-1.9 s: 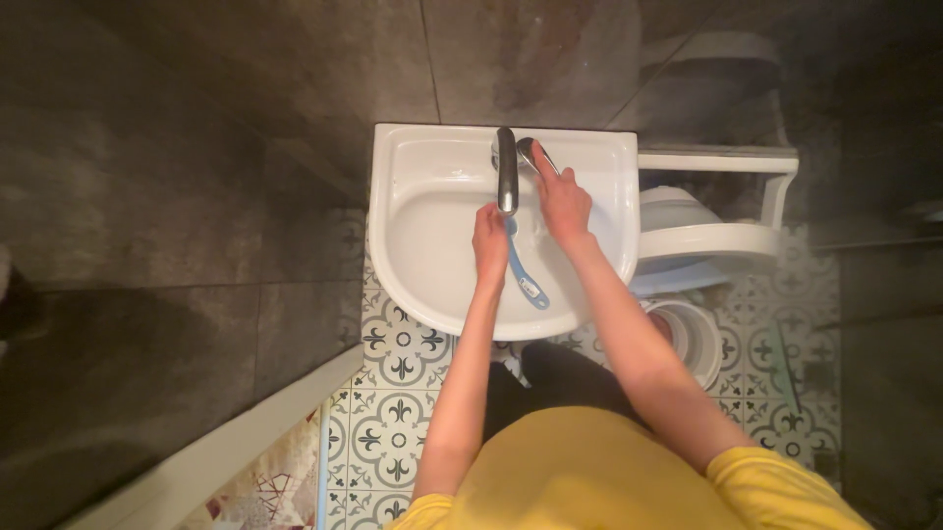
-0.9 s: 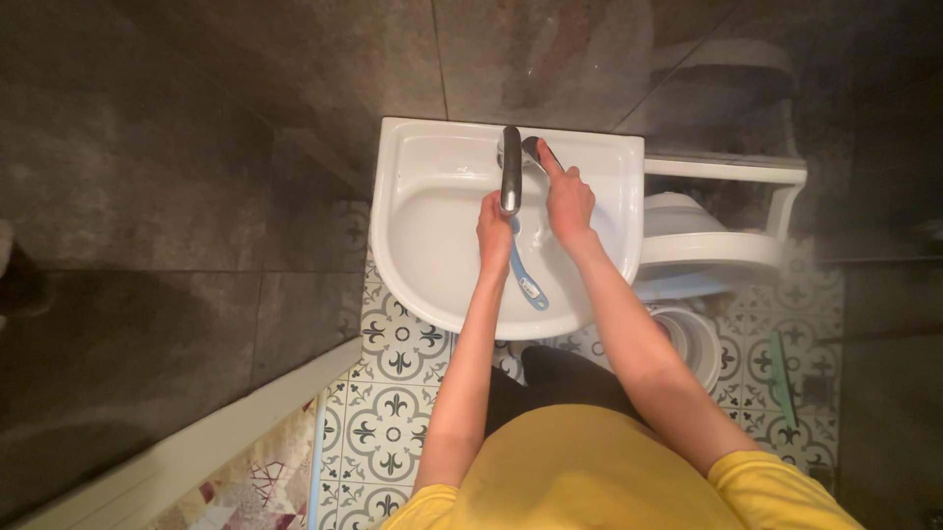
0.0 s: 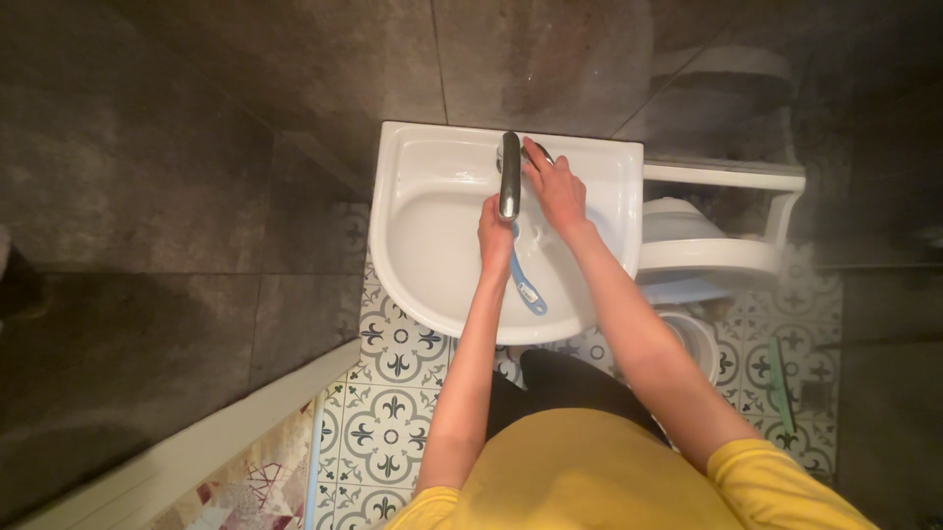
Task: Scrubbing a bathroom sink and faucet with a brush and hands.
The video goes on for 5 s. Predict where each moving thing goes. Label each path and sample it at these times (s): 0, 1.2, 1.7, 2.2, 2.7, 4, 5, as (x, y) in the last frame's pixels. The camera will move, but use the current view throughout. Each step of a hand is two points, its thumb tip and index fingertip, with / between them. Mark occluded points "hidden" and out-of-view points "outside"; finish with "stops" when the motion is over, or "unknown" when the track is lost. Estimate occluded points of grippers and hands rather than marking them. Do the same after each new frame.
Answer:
left hand: (505, 205)/(507, 195) (506, 210)/(505, 191) (491, 194)/(507, 195) (500, 200)/(511, 198) (495, 193)/(510, 193) (494, 198)/(510, 195) (483, 203)/(504, 195)
right hand: (526, 167)/(527, 137) (523, 165)/(524, 135) (524, 164)/(531, 132) (519, 158)/(521, 136) (520, 158)/(522, 135) (530, 163)/(535, 140) (524, 207)/(507, 200)

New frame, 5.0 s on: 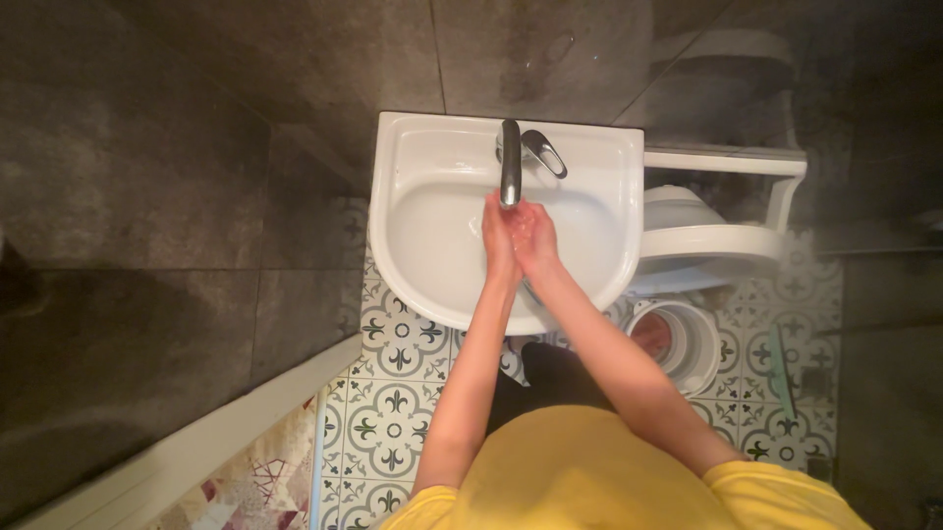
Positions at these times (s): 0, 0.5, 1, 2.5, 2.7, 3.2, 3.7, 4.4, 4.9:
left hand: (487, 199)/(508, 191) (505, 181)/(518, 170) (481, 185)/(492, 170) (491, 166)/(498, 160) (476, 177)/(503, 174) (492, 178)/(506, 165) (469, 182)/(492, 169) (491, 189)/(509, 185) (497, 155)/(505, 135)
right hand: (528, 202)/(510, 195) (537, 152)/(513, 174) (516, 196)/(498, 191) (526, 188)/(513, 182) (517, 193)/(502, 188) (554, 174)/(534, 160) (510, 186)/(499, 181) (533, 196)/(522, 190) (547, 118)/(520, 125)

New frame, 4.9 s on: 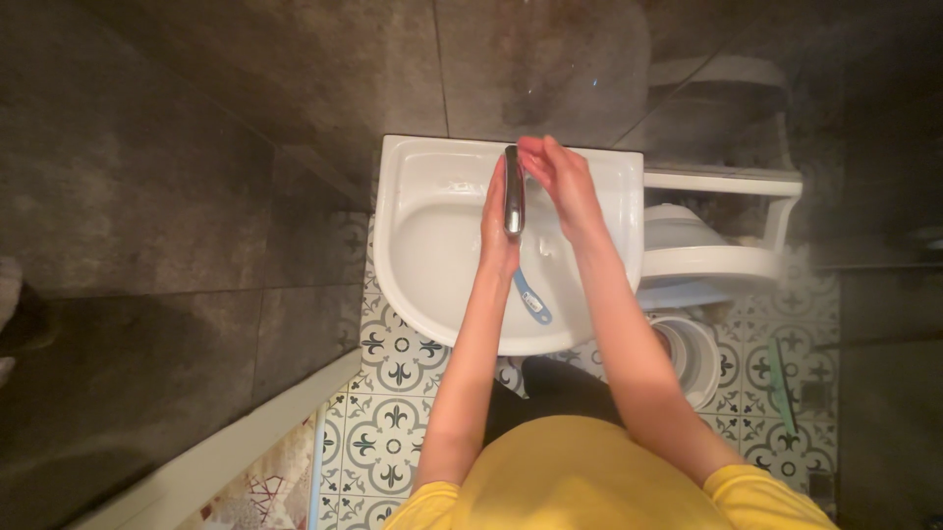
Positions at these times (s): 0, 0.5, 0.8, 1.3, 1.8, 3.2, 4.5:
left hand: (496, 177)/(504, 156) (453, 209)/(479, 196) (465, 209)/(480, 197) (506, 197)/(512, 184) (456, 219)/(479, 205) (458, 217)/(477, 209) (513, 198)/(532, 188)
right hand: (546, 142)/(519, 148) (490, 201)/(476, 202) (488, 188)/(465, 192) (548, 153)/(529, 146) (497, 213)/(472, 210) (528, 198)/(520, 181) (577, 176)/(561, 159)

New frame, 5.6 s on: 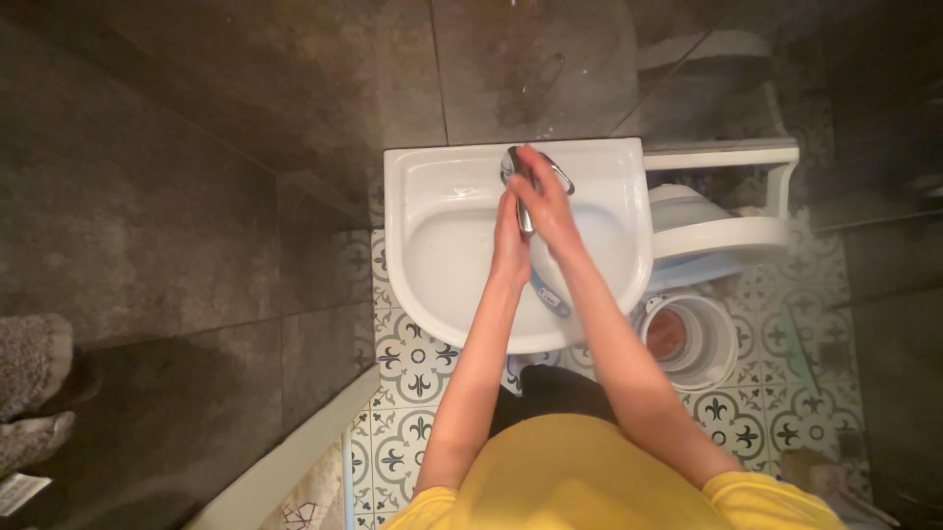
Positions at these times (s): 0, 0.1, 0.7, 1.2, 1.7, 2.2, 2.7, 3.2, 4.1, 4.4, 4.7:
left hand: (508, 189)/(524, 176) (505, 191)/(524, 180) (502, 186)/(529, 178) (486, 206)/(504, 194) (501, 164)/(521, 157) (487, 196)/(498, 190) (505, 186)/(539, 181) (504, 193)/(532, 185) (502, 203)/(527, 194) (507, 203)/(512, 187) (486, 207)/(502, 195)
right hand: (517, 174)/(521, 148) (516, 196)/(526, 157) (515, 214)/(524, 163) (523, 216)/(509, 209) (570, 151)/(537, 150) (540, 207)/(523, 203) (573, 186)/(542, 195) (522, 207)/(528, 195) (546, 205)/(529, 195) (516, 178)/(520, 161) (522, 207)/(502, 203)

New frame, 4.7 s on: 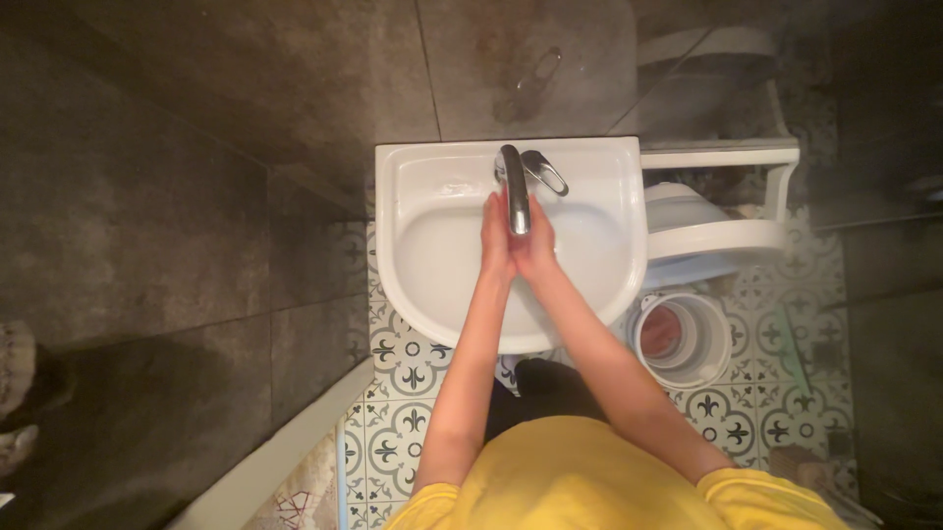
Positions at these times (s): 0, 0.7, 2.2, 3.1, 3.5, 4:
left hand: (490, 198)/(506, 186) (541, 212)/(515, 181) (487, 200)/(512, 198) (483, 167)/(486, 155) (476, 153)/(481, 124) (484, 175)/(488, 137)
right hand: (526, 199)/(506, 194) (539, 197)/(524, 193) (536, 202)/(511, 197) (525, 164)/(500, 158) (533, 168)/(514, 154) (523, 199)/(507, 186)

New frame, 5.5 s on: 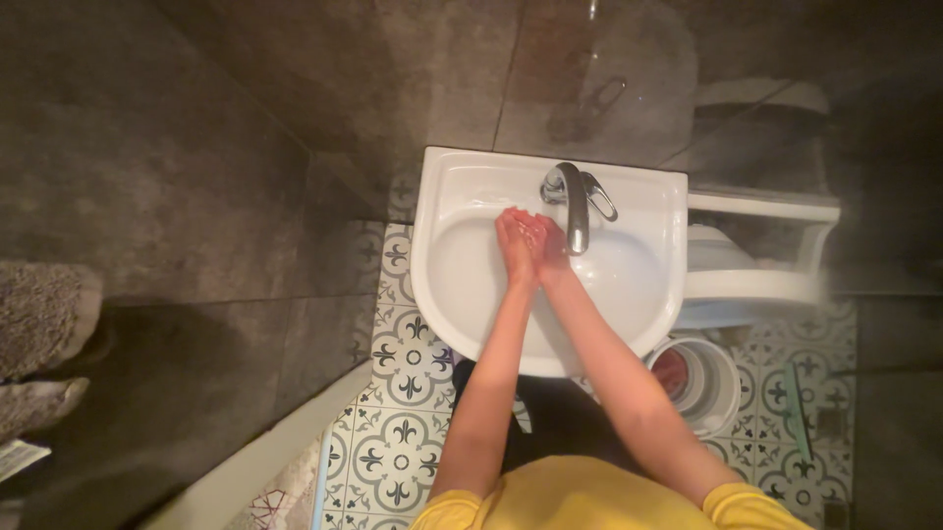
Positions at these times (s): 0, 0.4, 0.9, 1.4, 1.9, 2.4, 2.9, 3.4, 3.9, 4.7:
left hand: (506, 215)/(516, 207) (472, 203)/(453, 180) (521, 243)/(540, 243) (527, 240)/(549, 244) (554, 251)/(552, 237) (527, 252)/(534, 252) (501, 253)/(526, 253) (506, 254)/(532, 253) (622, 242)/(625, 230) (531, 195)/(512, 167)
right hand: (541, 215)/(517, 211) (519, 203)/(495, 201) (558, 246)/(543, 242) (569, 248)/(547, 240) (592, 244)/(576, 235) (623, 257)/(608, 257) (543, 250)/(520, 249) (548, 252)/(526, 251) (650, 250)/(644, 236) (624, 209)/(627, 190)

